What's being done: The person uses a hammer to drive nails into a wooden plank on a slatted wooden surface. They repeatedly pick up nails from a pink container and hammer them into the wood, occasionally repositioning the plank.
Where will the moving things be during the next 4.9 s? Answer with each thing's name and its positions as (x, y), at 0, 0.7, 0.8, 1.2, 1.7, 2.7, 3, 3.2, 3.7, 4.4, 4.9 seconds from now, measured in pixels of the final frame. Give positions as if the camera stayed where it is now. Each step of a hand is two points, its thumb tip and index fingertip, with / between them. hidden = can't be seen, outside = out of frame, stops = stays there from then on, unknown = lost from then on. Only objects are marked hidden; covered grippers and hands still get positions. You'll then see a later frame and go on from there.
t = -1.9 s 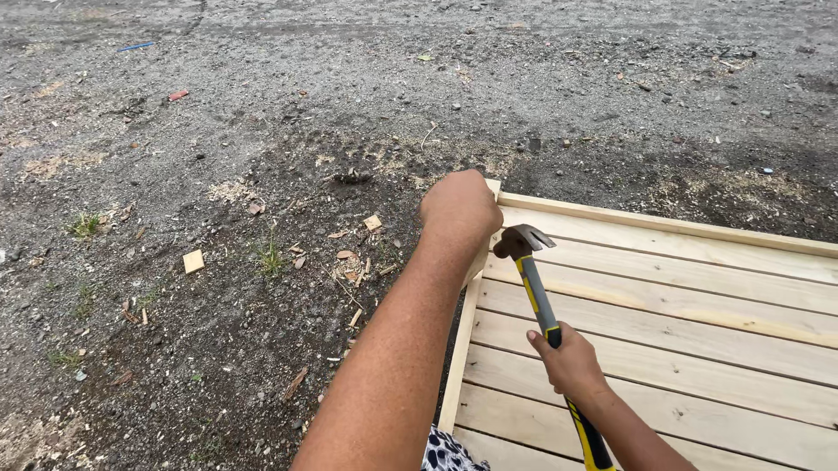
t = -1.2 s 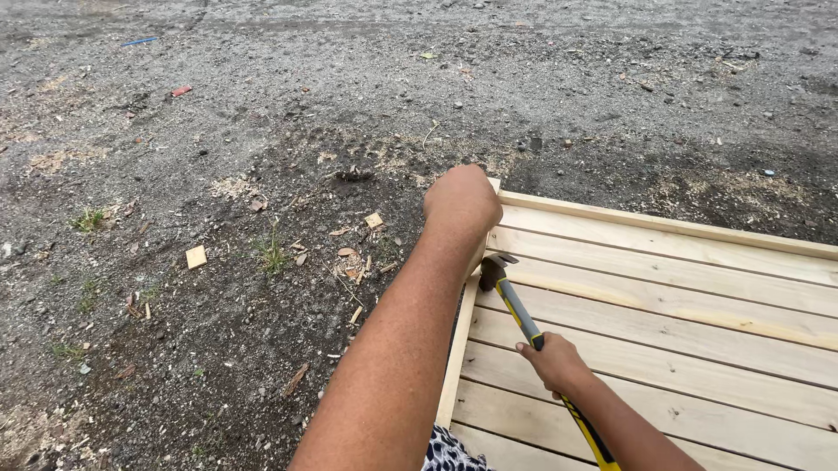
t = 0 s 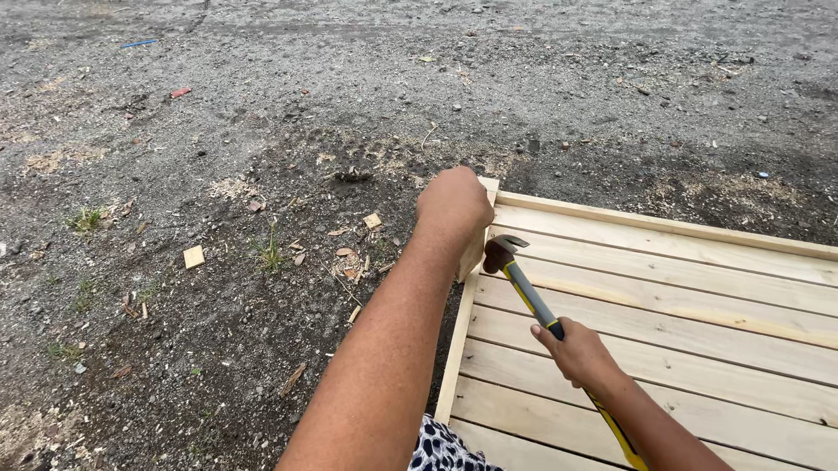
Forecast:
yellow and gray claw hammer: (543, 313) (528, 332) (532, 326) (558, 335) (562, 337) (564, 341) (604, 288) (603, 311) (583, 381) (546, 366) (543, 373)
short wooden plank: (473, 249) (475, 248) (476, 250) (486, 253) (510, 279) (512, 270) (506, 272) (504, 273) (502, 258) stops
left hand: (480, 212)/(471, 203) (484, 211)/(476, 202) (483, 212)/(476, 201) (480, 241)/(480, 217) (496, 276)/(510, 251) (507, 269)/(504, 224) (508, 268)/(475, 197) (509, 267)/(473, 195) (492, 252)/(499, 218) (495, 242)/(499, 217) (487, 234)/(493, 209)
right hand: (533, 329)/(555, 351) (519, 348)/(540, 365) (519, 342)/(540, 360) (546, 349)/(561, 369) (547, 347)/(561, 371) (548, 353)/(564, 371) (588, 305)/(603, 331) (578, 326)/(607, 348) (563, 395)/(573, 397) (534, 378)/(550, 386) (527, 385)/(553, 401)

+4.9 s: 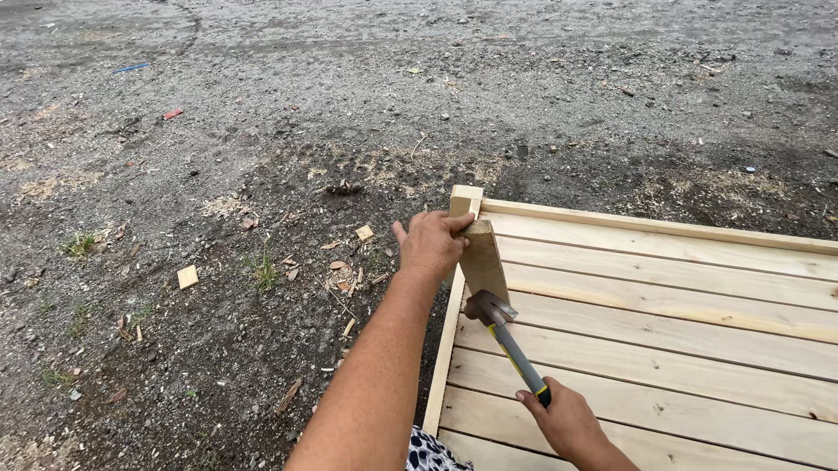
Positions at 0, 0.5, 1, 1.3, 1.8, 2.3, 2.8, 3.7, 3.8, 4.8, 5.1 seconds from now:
yellow and gray claw hammer: (532, 378) (530, 374) (524, 388) (541, 380) (539, 382) (526, 387) (523, 374) (532, 369) (533, 375) (529, 403) (514, 418)
short wooden plank: (483, 262) (493, 257) (499, 267) (502, 260) (503, 262) (502, 267) (502, 268) (528, 275) (523, 276) (549, 275) (557, 274)
left hand: (467, 242)/(472, 218) (481, 231)/(488, 209) (496, 223)/(498, 202) (499, 225)/(500, 205) (497, 222)/(500, 205) (501, 218)/(502, 202) (500, 222)/(502, 206) (533, 248)/(551, 233) (521, 247)/(543, 239) (547, 281)/(546, 271) (542, 278)/(545, 274)
right hand: (516, 391)/(543, 407) (513, 386)/(540, 402) (511, 400)/(536, 411) (527, 394)/(548, 410) (522, 392)/(544, 409) (512, 400)/(536, 414) (509, 385)/(536, 403) (531, 381)/(540, 384) (533, 388)/(543, 389) (532, 410)/(542, 418) (499, 426)/(519, 445)

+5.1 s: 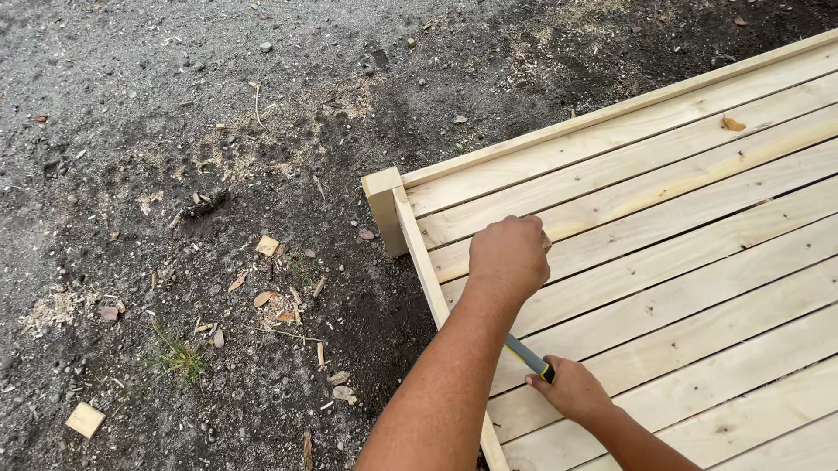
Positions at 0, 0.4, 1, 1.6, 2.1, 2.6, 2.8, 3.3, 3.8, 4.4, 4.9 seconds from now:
yellow and gray claw hammer: (536, 362) (550, 418) (550, 414) (533, 387) (532, 405) (526, 396) (538, 381) (539, 373) (550, 382) (530, 399) (525, 392)
short wooden plank: (545, 245) (543, 241) (526, 272) (514, 276) (511, 273) (511, 274) (512, 272) (515, 268) (515, 264) (513, 271) (511, 270)
left hand: (533, 256)/(531, 247) (531, 247)/(530, 239) (537, 241)/(530, 235) (543, 247)/(544, 214) (524, 249)/(533, 219) (526, 245)/(531, 217) stops
right hand: (530, 379)/(550, 382) (538, 430)/(556, 412) (527, 410)/(537, 408) (528, 410)/(540, 407) (528, 428)/(536, 425) (515, 415)/(525, 410) (533, 403)/(546, 407) (531, 396)/(546, 399) (538, 404)/(549, 400) (519, 414)/(530, 410) (521, 413)/(532, 403)

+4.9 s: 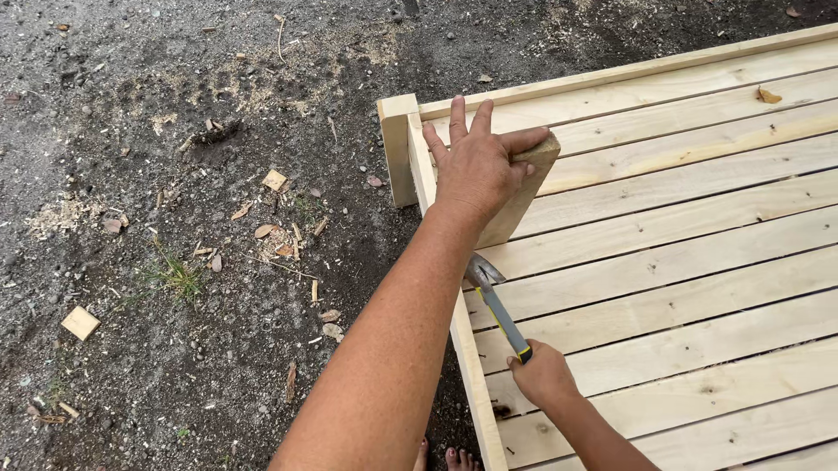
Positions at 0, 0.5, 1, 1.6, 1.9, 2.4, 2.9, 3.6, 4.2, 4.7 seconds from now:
yellow and gray claw hammer: (516, 339) (561, 350) (561, 344) (582, 362) (595, 336) (577, 360) (604, 327) (624, 342) (620, 355) (611, 384)
short wooden plank: (521, 195) (479, 213) (485, 202) (488, 258) (486, 262) (478, 261) (488, 267) (511, 258) (525, 259) (519, 250)
left hand: (533, 172)/(545, 137) (460, 203)/(469, 142) (474, 189)/(474, 176) (465, 258)/(484, 239) (469, 257)/(481, 242) (458, 264)/(460, 243) (471, 261)/(480, 249) (518, 248)/(511, 233) (547, 251)/(497, 191) (544, 263)/(499, 195)
right hand: (509, 357)/(521, 351) (553, 376)/(567, 384) (549, 373)/(566, 381) (563, 389)/(577, 399) (568, 356)/(582, 370) (553, 386)/(571, 398) (571, 346)/(588, 360) (590, 365)/(612, 385) (588, 372)/(614, 397) (577, 396)/(597, 419)

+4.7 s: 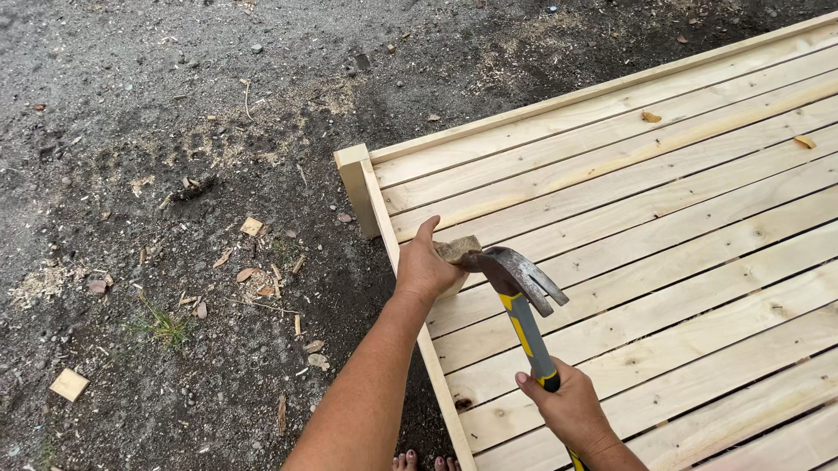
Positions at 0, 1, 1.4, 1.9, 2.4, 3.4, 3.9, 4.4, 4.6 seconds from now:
yellow and gray claw hammer: (540, 361) (495, 395) (499, 388) (487, 380) (492, 376) (524, 372) (522, 367) stops
short wooden plank: (456, 263) (458, 270) (457, 269) (458, 270) (458, 269) (435, 278) (489, 276) (424, 284) (487, 262)
left hand: (475, 270)/(436, 221) (479, 238)/(469, 244) (479, 238)/(471, 244) (479, 237)/(472, 245) (480, 237)/(472, 243) (430, 294)/(440, 267) (478, 295)/(478, 283) (412, 302)/(415, 271) (472, 281)/(474, 262)
right hand: (514, 375)/(533, 392) (479, 407)/(488, 413) (484, 402)/(493, 406) (483, 402)/(494, 401) (489, 400)/(499, 399) (518, 399)/(529, 405) (517, 396)/(526, 399) stops

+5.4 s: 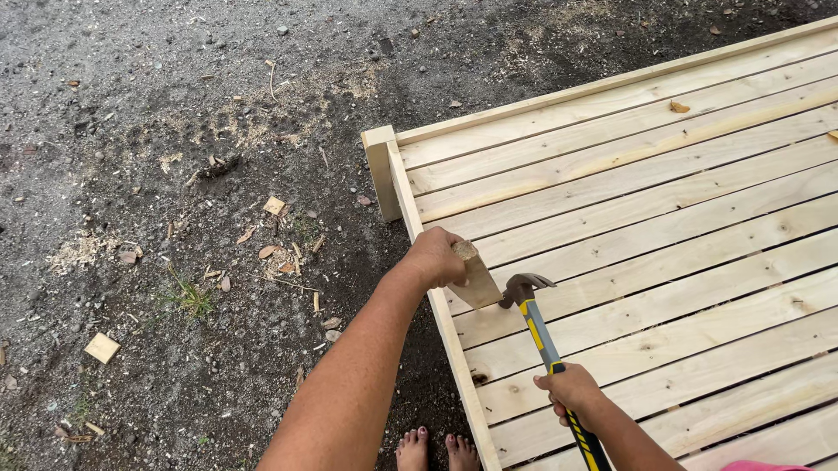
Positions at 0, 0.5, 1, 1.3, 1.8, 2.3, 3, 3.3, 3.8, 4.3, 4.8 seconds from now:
yellow and gray claw hammer: (550, 353) (552, 350) (569, 337) (566, 330) (587, 343) (589, 391) (519, 405) (515, 389) (516, 391) (531, 395) (533, 399)
short wooden plank: (475, 277) (479, 277) (489, 287) (492, 281) stops
left hand: (465, 284)/(465, 261) (466, 274)/(465, 246) (498, 278)/(453, 223) (498, 284)/(457, 227) (499, 286)/(454, 228) (497, 292)/(475, 242) (497, 290)/(489, 258) stops
right hand: (535, 380)/(550, 386) (535, 373)/(548, 382) (551, 356)/(576, 370) (545, 353)/(569, 371) (555, 362)/(578, 379) (560, 408)/(576, 424) (510, 427)/(522, 436) (507, 413)/(517, 418) (502, 406)/(513, 412) (512, 412)/(524, 421) (512, 412)/(521, 423)

